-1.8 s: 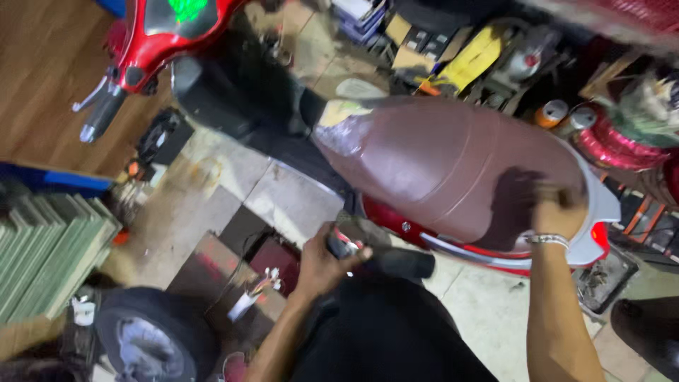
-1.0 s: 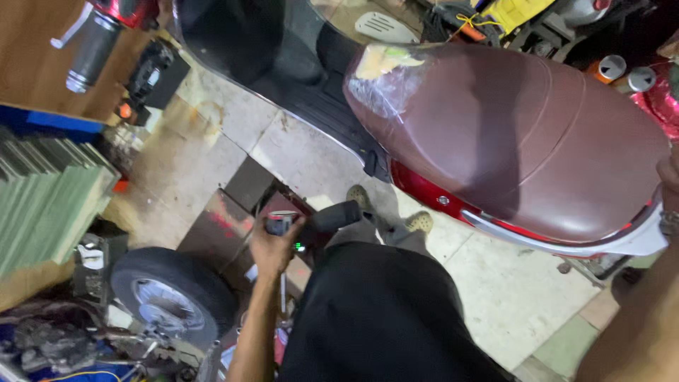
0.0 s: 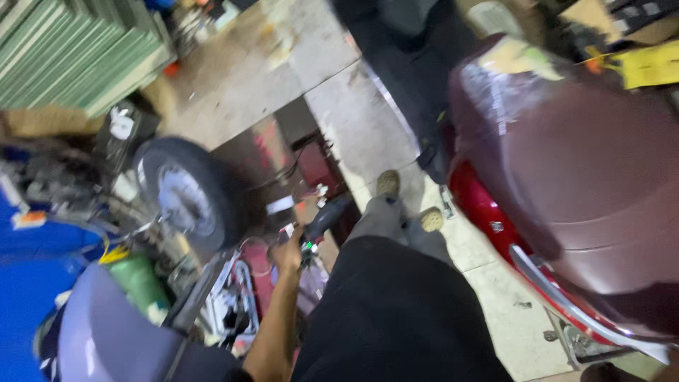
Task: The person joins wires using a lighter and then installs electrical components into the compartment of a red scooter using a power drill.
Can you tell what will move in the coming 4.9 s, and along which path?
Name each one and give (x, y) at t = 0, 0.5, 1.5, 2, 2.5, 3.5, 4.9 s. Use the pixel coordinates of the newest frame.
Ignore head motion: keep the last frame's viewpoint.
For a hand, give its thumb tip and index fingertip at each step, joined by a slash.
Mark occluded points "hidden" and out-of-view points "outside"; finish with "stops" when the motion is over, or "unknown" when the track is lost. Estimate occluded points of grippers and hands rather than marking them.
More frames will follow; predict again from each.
black throttle grip with switch housing: (317, 224) (306, 214) (246, 154) hidden hidden hidden hidden
bunch of keys: hidden hidden hidden hidden outside outside (475, 222)
left hand: (302, 228)/(295, 237) (291, 220)/(289, 230) (265, 152)/(242, 163) (413, 7)/(415, 12) outside (521, 21)/(512, 27) (469, 210)/(467, 207)
right hand: (663, 261)/(671, 266) (676, 259)/outside (576, 288)/(572, 291) (600, 250)/(593, 250) (474, 222)/(464, 227) (509, 188)/(527, 190) (478, 217)/(462, 224)

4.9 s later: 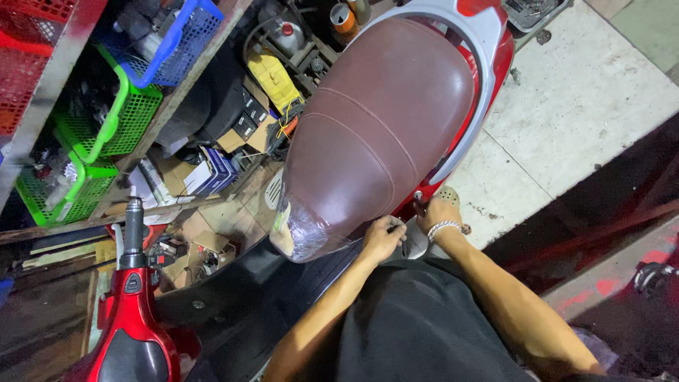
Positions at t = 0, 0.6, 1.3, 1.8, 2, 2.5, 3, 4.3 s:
brown scooter seat: (371, 133) (359, 123) (221, 247) (212, 247) (210, 249) (203, 247) (176, 285) (148, 339)
bunch of keys: (420, 204) (418, 201) (428, 199) (430, 199) (430, 199) (428, 200) (431, 201) (449, 207)
left hand: (406, 227)/(404, 227) (478, 87)/(479, 70) (262, 300)/(260, 299) (257, 314)/(256, 312) (259, 313)/(259, 314) (249, 319)/(250, 319) (182, 364)/(181, 373) outside
right hand: (414, 205)/(426, 212) (410, 204)/(422, 205) (418, 202)/(429, 208) (421, 199)/(427, 203) (420, 199)/(428, 202) (418, 200)/(426, 206) (421, 199)/(428, 205) (432, 192)/(441, 197)

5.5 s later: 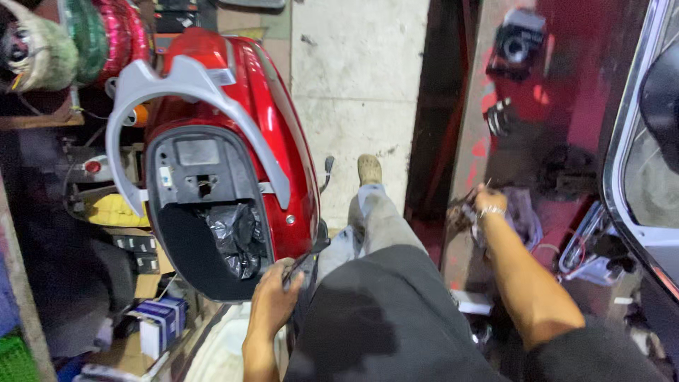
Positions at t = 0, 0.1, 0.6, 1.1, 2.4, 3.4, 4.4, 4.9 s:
bunch of keys: (463, 210) (469, 205) (497, 176) (497, 176) hidden hidden hidden hidden
left hand: (301, 273)/(292, 260) (315, 264)/(307, 251) (346, 247)/(336, 232) (341, 285)/(336, 266) outside outside outside outside
right hand: (479, 178)/(482, 187) (489, 176)/(492, 188) (460, 200)/(471, 205) (413, 282)/(416, 276) (435, 381)/(427, 377) outside outside outside

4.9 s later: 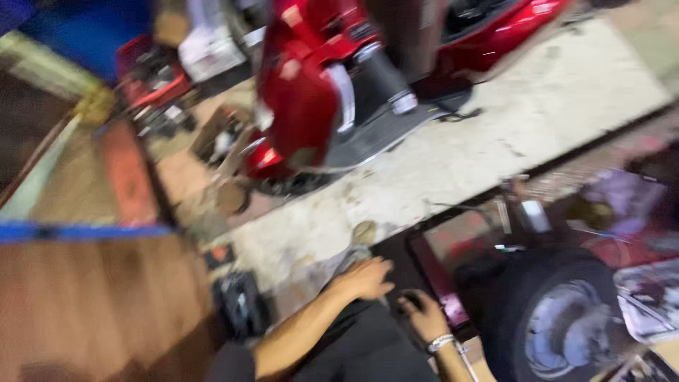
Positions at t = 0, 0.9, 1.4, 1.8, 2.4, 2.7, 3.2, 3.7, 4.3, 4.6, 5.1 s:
left hand: (391, 289)/(388, 270) (471, 131)/(465, 126) (563, 41)/(553, 46) outside outside outside outside outside outside outside outside
right hand: (404, 302)/(404, 296) (464, 148)/(461, 148) (627, 23)/(620, 28) outside outside outside outside outside outside outside outside

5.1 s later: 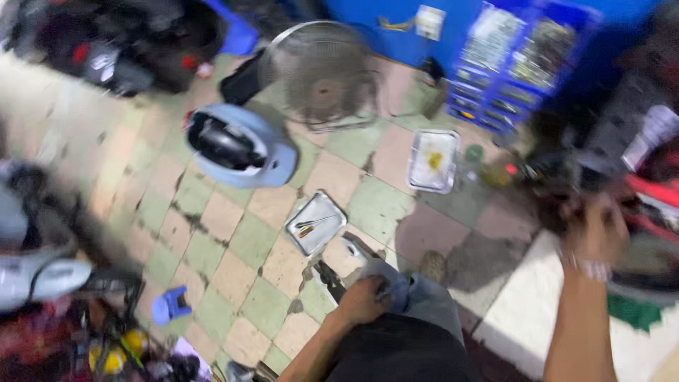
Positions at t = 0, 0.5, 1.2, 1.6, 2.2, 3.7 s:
ratchet wrench with socket: (634, 157) (413, 200) (252, 159) (241, 159) (289, 245) outside
left hand: (390, 299)/(386, 286) (366, 261)/(363, 250) (253, 166)/(268, 166) (230, 178)/(242, 177) (288, 274)/(303, 258) outside
right hand: (590, 201)/(581, 200) (396, 205)/(409, 221) (263, 169)/(279, 181) (242, 150)/(266, 165) (279, 255)/(299, 247) outside

